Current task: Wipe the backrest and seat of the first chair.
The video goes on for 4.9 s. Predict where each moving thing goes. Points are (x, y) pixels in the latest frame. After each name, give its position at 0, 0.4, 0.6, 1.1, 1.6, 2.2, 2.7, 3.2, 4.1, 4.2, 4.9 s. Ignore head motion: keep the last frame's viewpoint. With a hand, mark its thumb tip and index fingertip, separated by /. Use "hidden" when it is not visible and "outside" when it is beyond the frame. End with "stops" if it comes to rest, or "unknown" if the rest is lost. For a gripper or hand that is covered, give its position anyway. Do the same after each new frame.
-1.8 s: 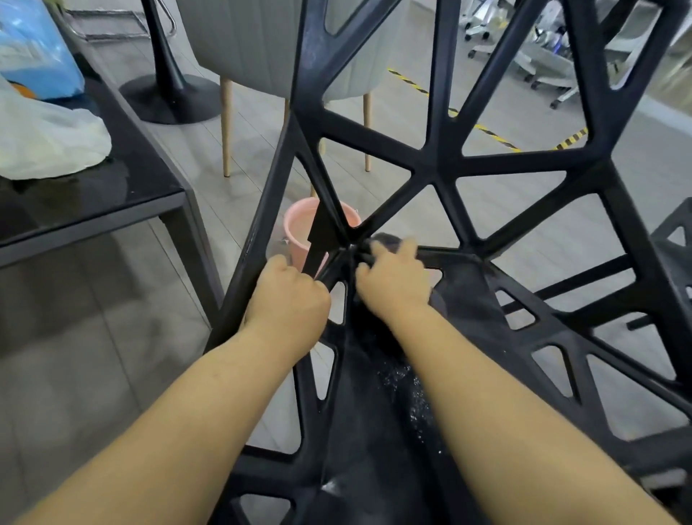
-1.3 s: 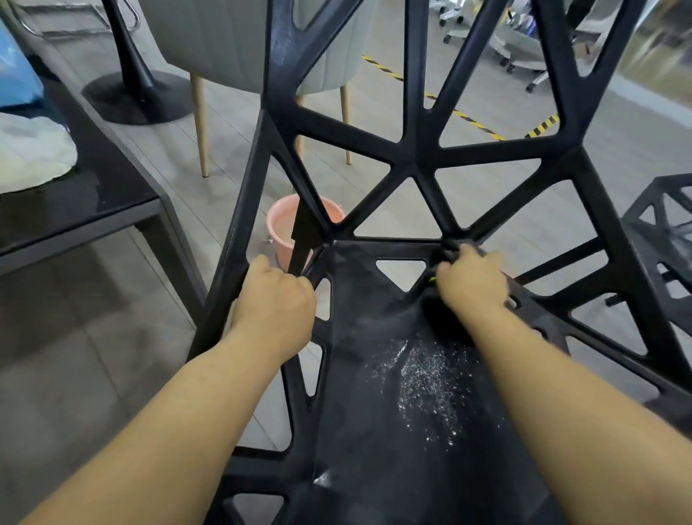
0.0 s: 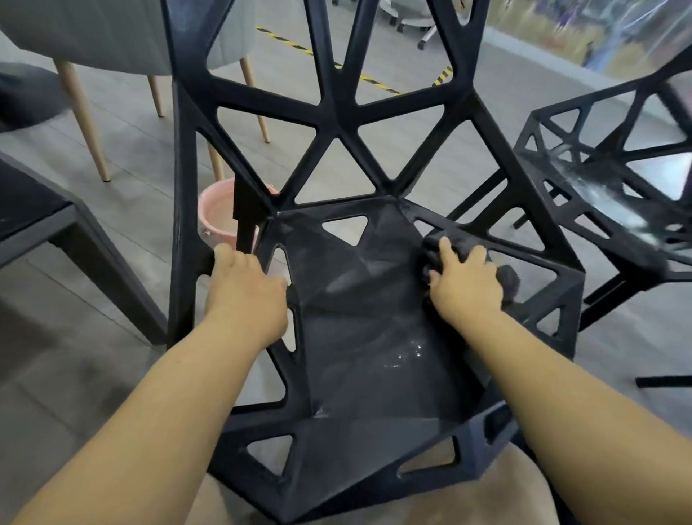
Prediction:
dark gray cloth with yellow stripe: (467, 268) (392, 315) (513, 291) (453, 340) (349, 397) (432, 365) (528, 353) (479, 385) (555, 356) (548, 359) (519, 368)
black geometric lattice chair: (348, 244) (343, 246) (345, 243) (348, 247) (365, 270) (384, 270) (401, 256) (405, 259) (402, 268) (398, 274) (399, 278)
left hand: (277, 293)/(275, 282) (272, 299)/(275, 285) (312, 327)/(310, 310) (312, 343)/(308, 325) (285, 396)/(262, 403) (310, 394)/(282, 407) (318, 343)/(303, 368) (330, 351)/(312, 354) (369, 474)/(375, 385) (367, 481)/(368, 390) (385, 429)/(403, 381)
right hand: (432, 266)/(448, 234) (398, 322)/(389, 282) (475, 287)/(497, 257) (451, 339)/(454, 298) (346, 436)/(334, 380) (415, 380)/(423, 333) (509, 352)/(544, 332) (451, 406)/(472, 371) (545, 356)/(577, 326) (540, 361)/(569, 331) (505, 361)/(518, 326)

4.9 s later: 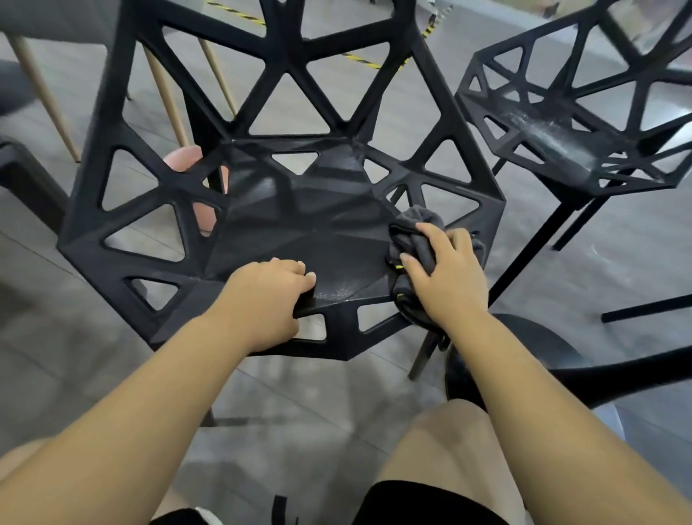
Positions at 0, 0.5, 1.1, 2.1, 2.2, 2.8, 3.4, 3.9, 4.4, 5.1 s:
dark gray cloth with yellow stripe: (419, 258) (475, 222) (441, 281) (443, 264) (435, 251) (413, 222) (367, 173) (340, 195) (344, 181) (410, 66)
black geometric lattice chair: (294, 175) (285, 212) (289, 201) (283, 197) (282, 195) (287, 194) (288, 186) (287, 184) (282, 183) (288, 179)
left hand: (290, 309)/(312, 275) (318, 324)/(315, 309) (348, 280)/(322, 274) (347, 273)/(324, 244) (343, 270)/(325, 247) (326, 230)/(316, 232) (315, 224)/(305, 217) (314, 225)/(302, 220) (312, 217)/(306, 202) (332, 200)/(318, 174)
right hand: (405, 251)/(418, 221) (466, 238)/(480, 200) (405, 297)/(403, 273) (401, 269)/(397, 245) (394, 253)/(391, 234) (381, 233)/(386, 192) (353, 184)/(351, 153) (314, 183)/(320, 163) (324, 160)/(338, 145) (406, 54)/(423, 14)

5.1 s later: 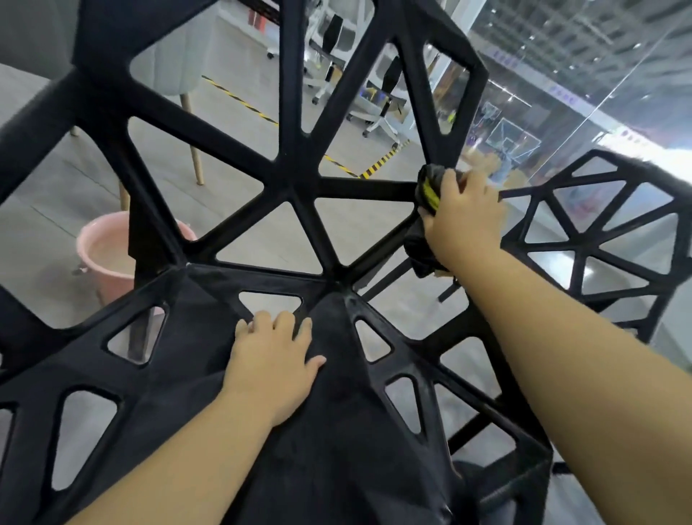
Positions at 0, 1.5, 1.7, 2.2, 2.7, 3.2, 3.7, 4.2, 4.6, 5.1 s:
dark gray cloth with yellow stripe: (432, 217) (473, 357) (404, 326) (440, 354) (487, 384) (473, 523) outside outside (345, 478) (276, 517)
black geometric lattice chair: (270, 308) (267, 318) (264, 318) (259, 317) (255, 314) (258, 322) (261, 322) (263, 324) (262, 323) (268, 334)
left hand: (325, 349)/(309, 306) (309, 360)/(316, 333) (326, 349)/(325, 315) (327, 351)/(322, 316) (340, 390)/(329, 348) (377, 503)/(368, 443) (355, 521)/(349, 458) outside/(184, 465) outside/(190, 461) outside/(64, 510)
right hand: (431, 206)/(455, 175) (480, 350)/(489, 312) (404, 316)/(412, 286) (446, 355)/(440, 321) (492, 389)/(496, 343) (481, 520)/(499, 474) outside/(430, 480) outside/(295, 459) (325, 464)/(352, 396) outside/(264, 463)

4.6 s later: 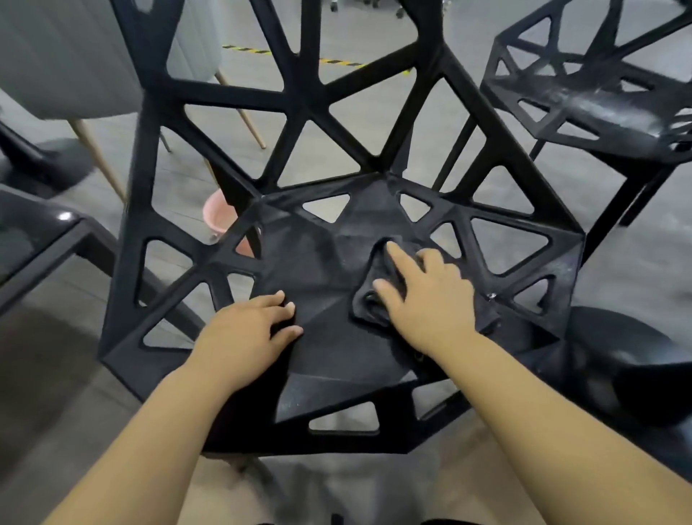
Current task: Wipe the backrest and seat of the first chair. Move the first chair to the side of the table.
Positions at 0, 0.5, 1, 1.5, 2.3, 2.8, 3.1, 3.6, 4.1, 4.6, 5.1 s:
dark gray cloth with yellow stripe: (395, 287) (352, 310) (383, 329) (496, 381) (679, 145) hidden hidden outside outside outside outside
black geometric lattice chair: (330, 225) (335, 230) (331, 226) (354, 246) (343, 243) (343, 243) (343, 243) (343, 243) (343, 243) (338, 208) (341, 179)
left hand: (302, 321)/(299, 297) (256, 345)/(246, 321) (181, 370)/(192, 362) (289, 471)/(273, 468) unknown
right hand: (375, 278)/(389, 239) (328, 329)/(339, 288) (368, 341)/(374, 306) (468, 383)/(469, 345) (544, 160)/(505, 137) unknown

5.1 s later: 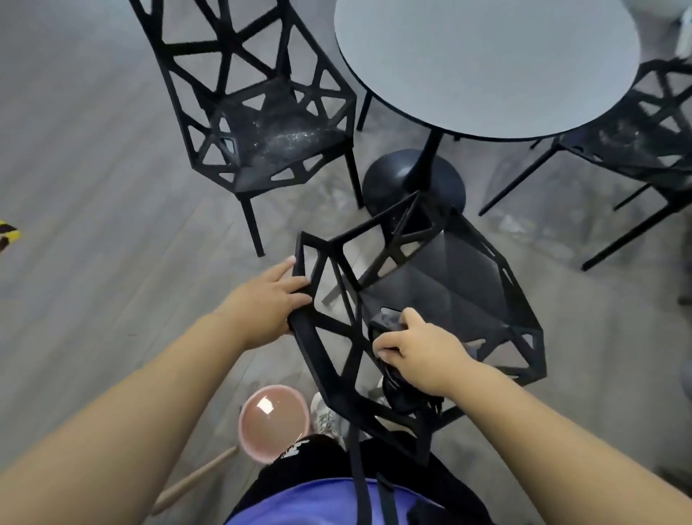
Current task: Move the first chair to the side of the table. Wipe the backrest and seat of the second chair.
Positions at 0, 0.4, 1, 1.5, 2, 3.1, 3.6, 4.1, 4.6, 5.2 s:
dark gray cloth with yellow stripe: (400, 363) (383, 383) (408, 408) (648, 405) (585, 343) (241, 39) outside outside outside outside
black geometric lattice chair: (395, 308) (408, 310) (387, 315) (461, 291) (491, 288) (300, 99) hidden hidden hidden hidden
left hand: (307, 319)/(321, 289) (299, 323)/(308, 299) (275, 387)/(268, 362) (430, 363)/(449, 353) (423, 322)/(421, 308) (147, 90)/(150, 96) (138, 12)/(137, 9) outside (139, 2)/(147, 11) outside/(144, 8)
right hand: (376, 344)/(370, 348) (318, 425)/(351, 388) (362, 453)/(367, 426) (595, 408)/(577, 384) (558, 350)/(551, 329) (235, 39)/(245, 16) outside outside outside outside

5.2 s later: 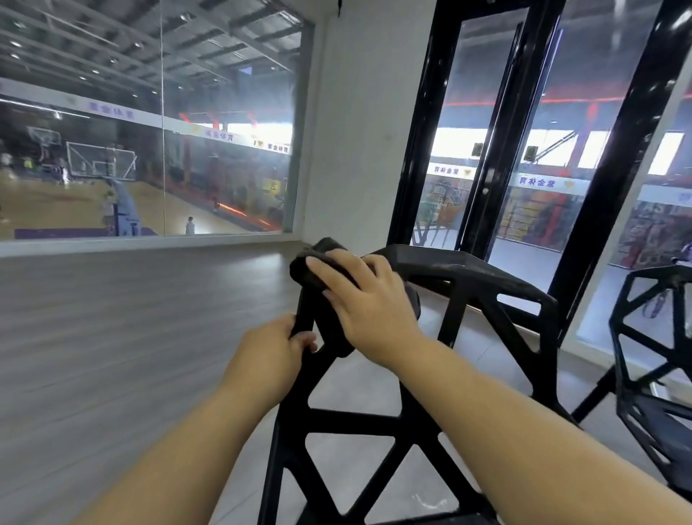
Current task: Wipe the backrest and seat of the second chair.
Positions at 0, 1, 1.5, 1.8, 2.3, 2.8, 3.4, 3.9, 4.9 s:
dark gray cloth with yellow stripe: (337, 292) (434, 287) (494, 301) (446, 282) (520, 319) (529, 329) (509, 314) (548, 373) (457, 414)
left hand: (307, 326)/(312, 341) (318, 296)/(318, 292) (376, 259)/(372, 244) (375, 261)/(370, 242) (375, 266)/(370, 242) (411, 374)/(408, 336) (414, 379)/(411, 380) (397, 401)/(406, 399) (376, 409)/(367, 426)
right hand: (329, 286)/(313, 257) (437, 254)/(440, 228) (518, 273)/(512, 253) (455, 260)/(457, 233) (537, 298)/(548, 273) (531, 321)/(540, 285) (489, 323)/(494, 287) (556, 365)/(582, 342) (461, 456)/(463, 408)

